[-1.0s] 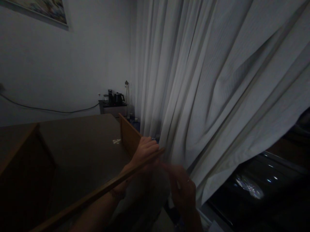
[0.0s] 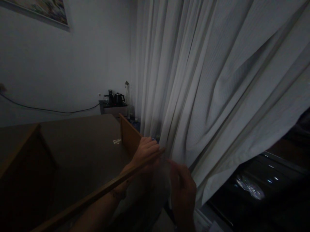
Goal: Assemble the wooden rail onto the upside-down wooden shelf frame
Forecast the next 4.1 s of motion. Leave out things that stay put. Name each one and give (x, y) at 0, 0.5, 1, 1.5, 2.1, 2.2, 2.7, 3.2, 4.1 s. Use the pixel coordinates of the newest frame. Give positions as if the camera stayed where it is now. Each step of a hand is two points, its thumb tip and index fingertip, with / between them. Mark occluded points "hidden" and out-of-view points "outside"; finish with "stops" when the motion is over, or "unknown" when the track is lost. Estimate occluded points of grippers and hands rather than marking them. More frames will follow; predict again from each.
right hand: (172, 167)/(166, 162) (172, 166)/(174, 161) (173, 170)/(166, 164) (169, 171)/(165, 163) (172, 169)/(167, 161) (174, 170)/(173, 158) (176, 169)/(173, 166) (174, 168)/(172, 165) (170, 167)/(169, 161)

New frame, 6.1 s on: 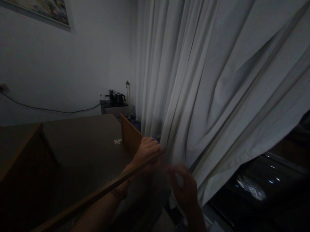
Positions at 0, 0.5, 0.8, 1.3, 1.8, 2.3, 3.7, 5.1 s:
right hand: (171, 172)/(167, 169) (167, 177)/(167, 174) (177, 162)/(176, 157) (173, 168)/(171, 167) (175, 166)/(177, 155) (171, 169)/(167, 167) (174, 168)/(172, 167) (175, 162)/(175, 154)

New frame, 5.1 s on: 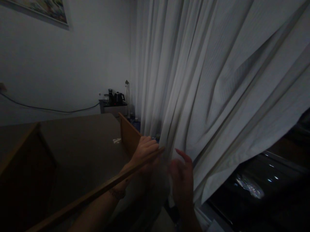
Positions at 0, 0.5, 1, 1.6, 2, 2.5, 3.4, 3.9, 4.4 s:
right hand: (173, 161)/(173, 153) (171, 168)/(169, 163) (166, 172)/(164, 167) (174, 157)/(173, 149) (169, 169)/(165, 161) (169, 161)/(169, 149) (168, 167)/(164, 173) (168, 164)/(167, 164) (169, 162)/(167, 164)

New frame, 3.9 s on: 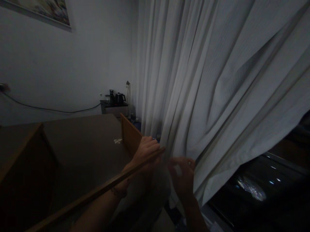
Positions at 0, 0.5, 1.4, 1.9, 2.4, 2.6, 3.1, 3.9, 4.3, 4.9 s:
right hand: (169, 164)/(168, 165) (170, 162)/(168, 165) (169, 169)/(170, 158) (173, 168)/(168, 161) (171, 163)/(165, 158) (171, 162)/(172, 151) (167, 169)/(164, 167) (173, 167)/(170, 164) (172, 167)/(170, 165) (172, 165)/(172, 162)

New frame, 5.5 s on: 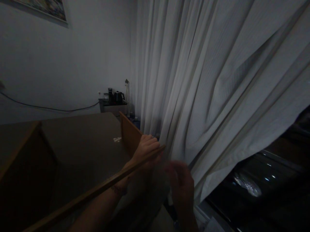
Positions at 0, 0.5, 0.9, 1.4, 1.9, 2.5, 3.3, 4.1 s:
right hand: (169, 167)/(168, 164) (173, 164)/(170, 161) (170, 163)/(169, 167) (173, 164)/(174, 158) (167, 171)/(165, 171) (174, 166)/(170, 161) (173, 164)/(175, 156) (170, 169)/(167, 165)

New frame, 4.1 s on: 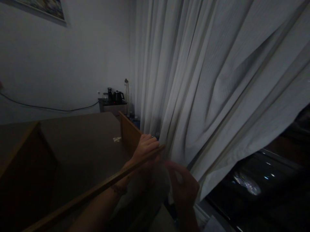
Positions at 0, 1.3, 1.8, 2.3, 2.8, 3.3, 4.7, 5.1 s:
right hand: (170, 169)/(167, 165) (174, 169)/(170, 161) (173, 160)/(172, 152) (172, 165)/(173, 160) (171, 158)/(168, 173) (169, 168)/(166, 162) (172, 161)/(173, 148) (171, 168)/(168, 161)

